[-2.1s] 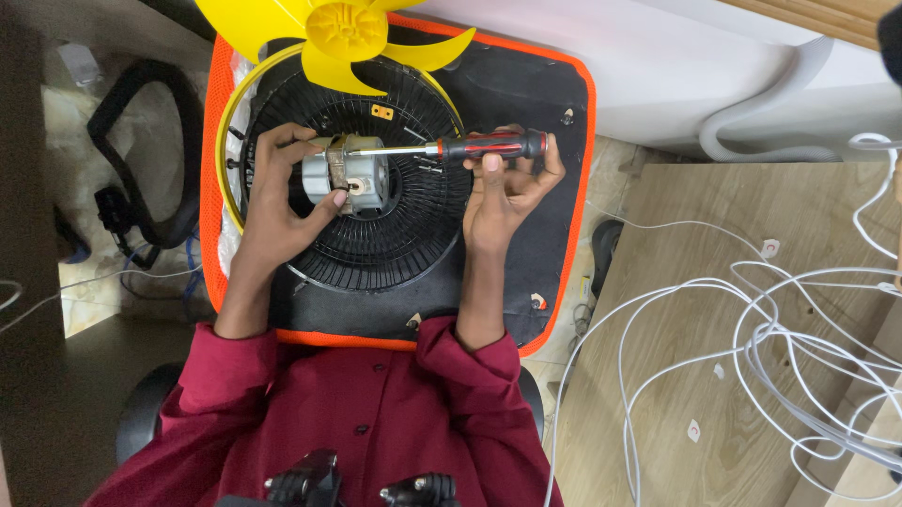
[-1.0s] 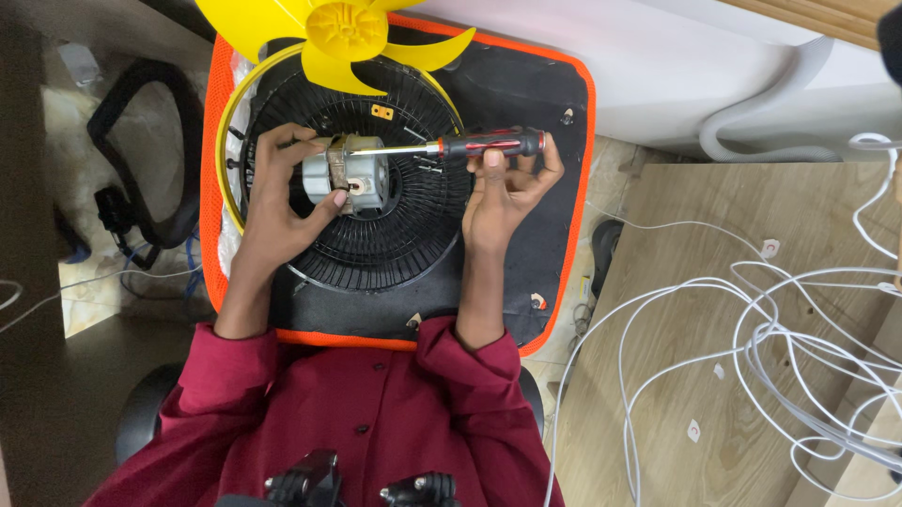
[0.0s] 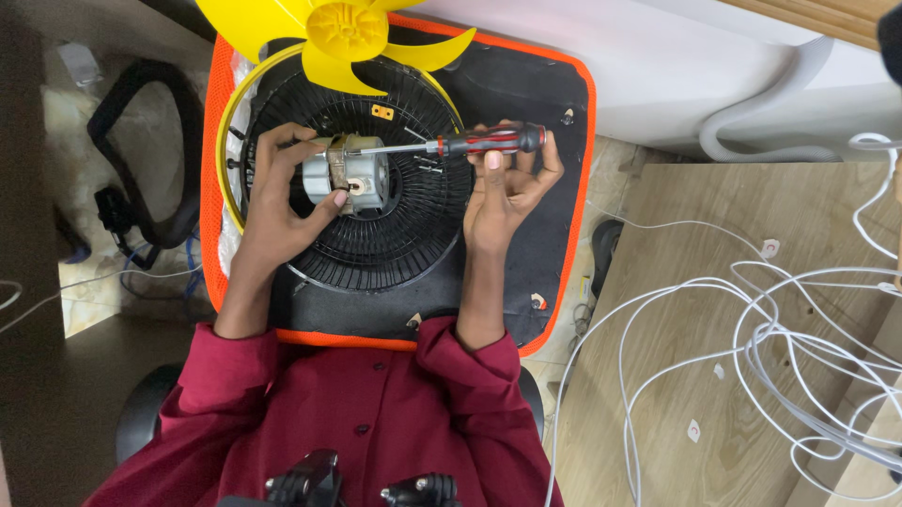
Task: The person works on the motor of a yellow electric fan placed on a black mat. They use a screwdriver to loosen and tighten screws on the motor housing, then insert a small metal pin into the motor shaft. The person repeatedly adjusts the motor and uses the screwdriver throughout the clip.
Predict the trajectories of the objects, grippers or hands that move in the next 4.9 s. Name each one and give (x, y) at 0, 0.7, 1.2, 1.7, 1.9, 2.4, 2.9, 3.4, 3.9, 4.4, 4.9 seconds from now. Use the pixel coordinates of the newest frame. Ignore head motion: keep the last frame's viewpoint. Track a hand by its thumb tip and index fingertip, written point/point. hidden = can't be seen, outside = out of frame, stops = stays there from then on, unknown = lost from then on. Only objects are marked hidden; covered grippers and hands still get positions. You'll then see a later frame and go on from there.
left hand: (345, 195)/(320, 146) (343, 197)/(321, 146) (345, 197)/(320, 144) (345, 197)/(321, 145) (347, 197)/(322, 146) (346, 196)/(321, 145) (344, 197)/(319, 146) (344, 200)/(320, 148) (353, 213)/(329, 161) (346, 201)/(318, 154) (341, 196)/(315, 149)
right hand: (490, 158)/(544, 133) (482, 155)/(540, 129) (484, 159)/(536, 134) (491, 149)/(543, 133) (488, 152)/(543, 131) (485, 159)/(535, 136) (490, 150)/(541, 133) (479, 147)/(547, 109) (479, 154)/(557, 132) (475, 157)/(546, 128) (468, 153)/(541, 124)

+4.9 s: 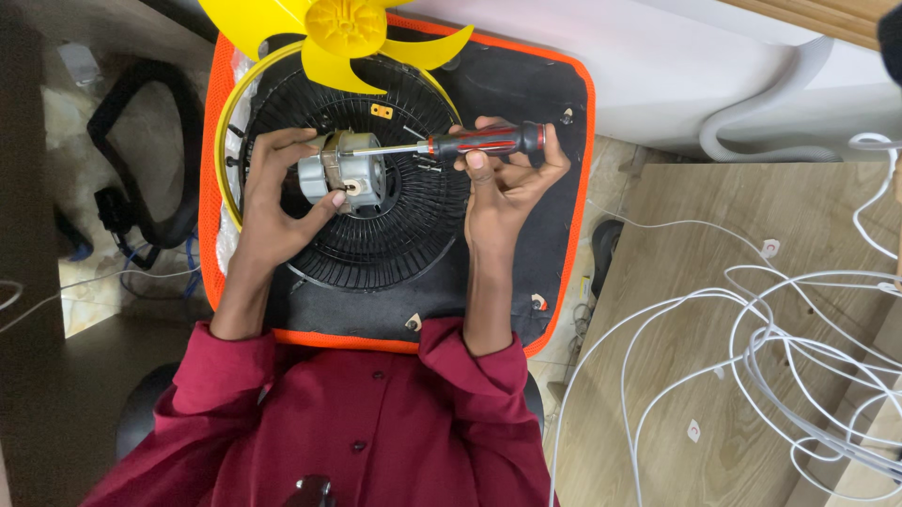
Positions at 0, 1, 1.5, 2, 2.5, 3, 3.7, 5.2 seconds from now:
red and black screwdriver: (443, 145) (454, 171) (441, 161) (449, 170) (440, 160) (444, 165) stops
left hand: (341, 197)/(315, 150) (348, 210)/(330, 164) (343, 203)/(318, 158) (345, 209)/(324, 158) (343, 195)/(320, 147) (345, 203)/(322, 155) stops
right hand: (469, 155)/(543, 125) (486, 179)/(494, 156) (473, 178)/(480, 140) (483, 178)/(497, 152) (489, 177)/(489, 147) (484, 172)/(482, 148) (489, 186)/(493, 156) (489, 178)/(484, 149)

